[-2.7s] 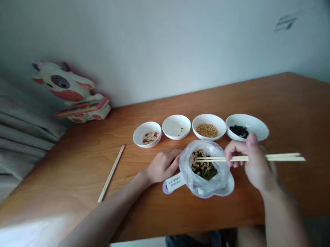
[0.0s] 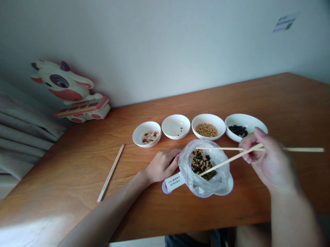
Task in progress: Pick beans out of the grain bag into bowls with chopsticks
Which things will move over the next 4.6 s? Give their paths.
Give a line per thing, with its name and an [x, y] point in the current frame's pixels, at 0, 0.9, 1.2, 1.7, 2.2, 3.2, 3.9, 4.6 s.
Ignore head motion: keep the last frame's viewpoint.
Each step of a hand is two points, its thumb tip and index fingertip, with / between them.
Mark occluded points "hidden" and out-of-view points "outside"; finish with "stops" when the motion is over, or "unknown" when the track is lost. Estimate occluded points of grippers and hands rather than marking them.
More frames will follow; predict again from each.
pair of wooden chopsticks: [253, 150] [254, 157] [252, 155] [242, 155] [251, 150] [252, 154] [248, 155] [251, 154]
right hand: [257, 130]/[247, 149] [259, 131]/[238, 151] [251, 131]/[239, 150] [229, 142]/[235, 160] [254, 129]/[237, 150] [271, 133]/[237, 159] [263, 135]/[233, 158] [257, 134]/[237, 159]

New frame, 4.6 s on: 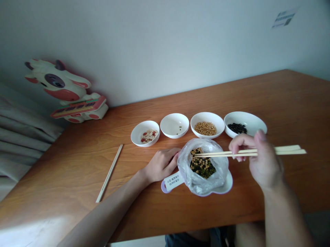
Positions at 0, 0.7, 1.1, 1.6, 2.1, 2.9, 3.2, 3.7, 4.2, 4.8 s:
pair of wooden chopsticks: [250, 152] [253, 157] [245, 158] [247, 157] [246, 155] [267, 143] [268, 139] [263, 145] [258, 156] [257, 155]
right hand: [257, 132]/[236, 157] [251, 135]/[228, 160] [239, 139]/[222, 160] [244, 138]/[224, 161] [238, 136]/[225, 160] outside/[273, 147] [326, 131]/[272, 142] [308, 126]/[271, 148] [271, 131]/[236, 159] [255, 133]/[234, 160]

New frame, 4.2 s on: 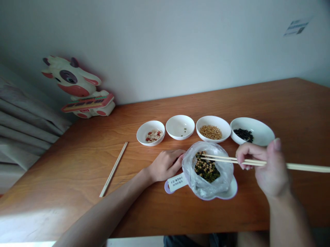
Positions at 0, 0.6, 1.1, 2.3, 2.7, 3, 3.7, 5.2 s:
pair of wooden chopsticks: [266, 164] [264, 163] [274, 161] [319, 159] [316, 166] [292, 165] [259, 163] [253, 163]
left hand: [185, 158]/[188, 162] [185, 157]/[188, 161] [185, 158]/[189, 161] [176, 161]/[184, 153] [185, 158]/[187, 162] [185, 158]/[187, 162] [185, 158]/[187, 162] [185, 158]/[189, 160]
right hand: [281, 139]/[242, 165] [263, 140]/[240, 166] [326, 141]/[267, 161] outside/[305, 155] outside/[289, 158] [324, 142]/[264, 166] [274, 146]/[236, 165] [258, 144]/[232, 165]

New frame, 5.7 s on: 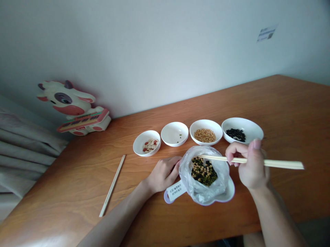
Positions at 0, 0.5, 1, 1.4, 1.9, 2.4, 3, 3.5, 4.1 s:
pair of wooden chopsticks: [251, 161] [245, 163] [247, 163] [252, 165] [240, 165] [243, 165] [244, 167] [246, 166] [242, 166]
right hand: [256, 143]/[231, 165] [247, 146]/[227, 166] [251, 147]/[230, 167] [255, 148]/[233, 166] [242, 149]/[226, 168] [244, 148]/[227, 168] [242, 152]/[228, 170] [246, 149]/[228, 169] [245, 149]/[226, 169]

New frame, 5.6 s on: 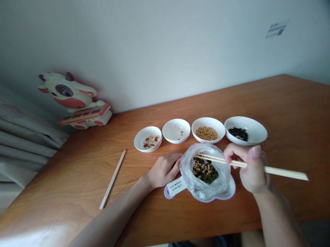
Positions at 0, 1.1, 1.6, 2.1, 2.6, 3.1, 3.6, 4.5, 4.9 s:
pair of wooden chopsticks: [252, 166] [247, 164] [251, 164] [268, 157] [271, 153] [268, 159] [259, 159] [243, 161] [243, 160]
small yellow soybean: hidden hidden hidden [204, 141] [212, 129] hidden hidden hidden hidden
right hand: [253, 150]/[231, 168] [249, 148]/[230, 167] [254, 146]/[230, 167] outside/[264, 158] outside/[268, 151] [324, 135]/[270, 163] unknown

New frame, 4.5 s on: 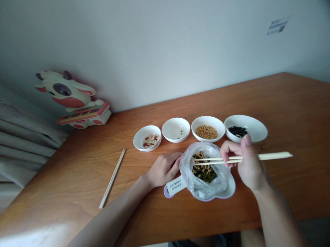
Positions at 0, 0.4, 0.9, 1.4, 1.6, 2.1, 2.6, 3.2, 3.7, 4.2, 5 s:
pair of wooden chopsticks: [243, 159] [244, 159] [250, 159] [243, 159] [243, 160] [264, 157] [273, 151] [274, 149] [270, 152] [263, 157] [241, 158]
small yellow soybean: hidden hidden hidden hidden hidden [198, 160] [212, 132] hidden hidden hidden hidden
right hand: [251, 137]/[228, 165] [251, 137]/[228, 165] [259, 135]/[232, 164] [247, 138]/[226, 166] [245, 138]/[226, 166] [288, 131]/[250, 162] outside/[271, 150] outside/[273, 149] outside/[269, 153] [278, 131]/[246, 160] [236, 136]/[222, 163]

